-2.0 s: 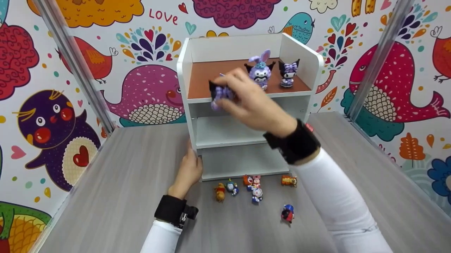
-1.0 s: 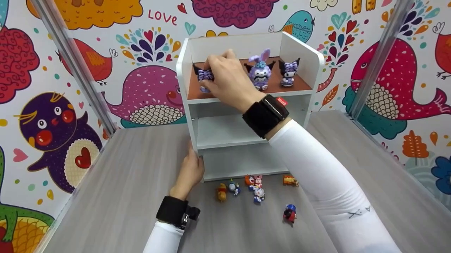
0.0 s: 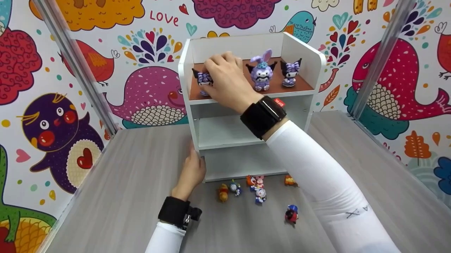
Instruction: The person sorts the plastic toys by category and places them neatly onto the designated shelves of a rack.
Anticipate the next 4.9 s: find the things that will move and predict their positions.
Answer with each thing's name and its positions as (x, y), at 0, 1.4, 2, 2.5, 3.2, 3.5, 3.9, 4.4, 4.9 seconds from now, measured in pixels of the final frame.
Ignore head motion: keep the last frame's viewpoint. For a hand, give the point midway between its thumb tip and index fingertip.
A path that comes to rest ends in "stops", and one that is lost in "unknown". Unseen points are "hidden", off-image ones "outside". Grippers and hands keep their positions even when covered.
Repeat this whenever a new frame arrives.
white-hooded Doraemon figure: (260, 195) (260, 195) (260, 195) (260, 195) (260, 195) (261, 195) (259, 195) (268, 172) (274, 156)
right hand: (203, 82) (277, 143) (263, 168) (258, 198) (260, 201) (258, 200) (260, 198) (262, 177) (270, 160)

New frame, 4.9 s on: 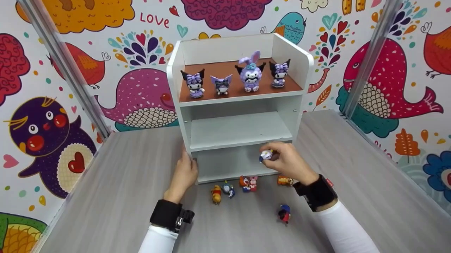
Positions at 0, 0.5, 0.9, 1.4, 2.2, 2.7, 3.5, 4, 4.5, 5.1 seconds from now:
white-hooded Doraemon figure: (266, 156) (267, 149) (273, 132) (269, 128) stops
right hand: (261, 161) (263, 149) (271, 135) (268, 129) (270, 127) (273, 129) (236, 181) (242, 189) (241, 189) (238, 185)

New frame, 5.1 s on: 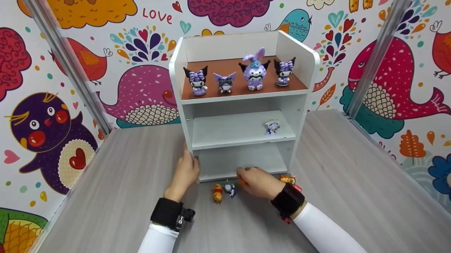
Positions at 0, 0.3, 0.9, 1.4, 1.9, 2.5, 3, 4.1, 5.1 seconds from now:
orange-maned Doraemon figure: (242, 181) (242, 176) (247, 166) (256, 148) (262, 134) (254, 125) stops
right hand: (239, 184) (239, 183) (237, 171) (249, 149) (256, 136) (247, 129) (246, 130) (261, 148) (278, 218)

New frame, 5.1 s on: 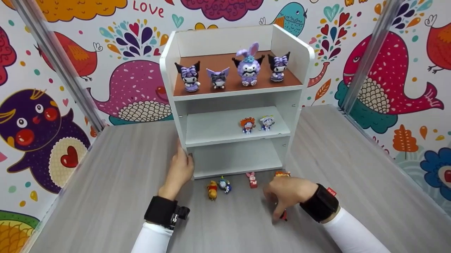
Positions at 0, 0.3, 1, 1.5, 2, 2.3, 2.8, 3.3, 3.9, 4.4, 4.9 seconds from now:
black and red costumed Doraemon figure: (281, 210) (279, 209) (259, 195) (253, 186) (255, 186) (257, 183) (253, 176) (246, 145) (230, 125) stops
right hand: (273, 214) (274, 215) (253, 206) (252, 195) (247, 194) (249, 192) (247, 181) (244, 151) (230, 128) stops

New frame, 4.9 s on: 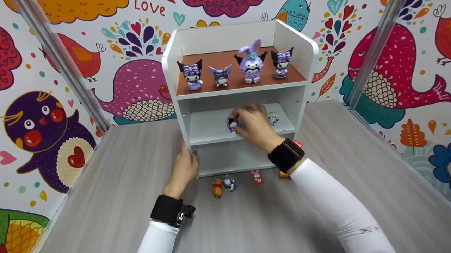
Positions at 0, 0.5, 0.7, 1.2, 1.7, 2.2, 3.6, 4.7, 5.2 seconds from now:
green-hooded Doraemon figure: (230, 183) (230, 183) (230, 183) (230, 183) (230, 183) (229, 184) (231, 186) (231, 175) (224, 155)
right hand: (232, 125) (240, 126) (249, 134) (256, 149) (241, 168) (228, 186) (229, 191) (225, 180) (219, 160)

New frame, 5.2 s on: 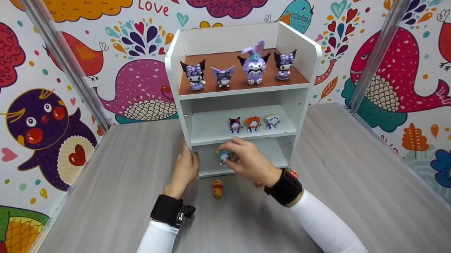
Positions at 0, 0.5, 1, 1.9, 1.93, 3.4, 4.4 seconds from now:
green-hooded Doraemon figure: (225, 156) (219, 128) stops
right hand: (220, 160) (216, 130) (214, 128) (220, 129) (222, 129) (257, 181) (255, 187)

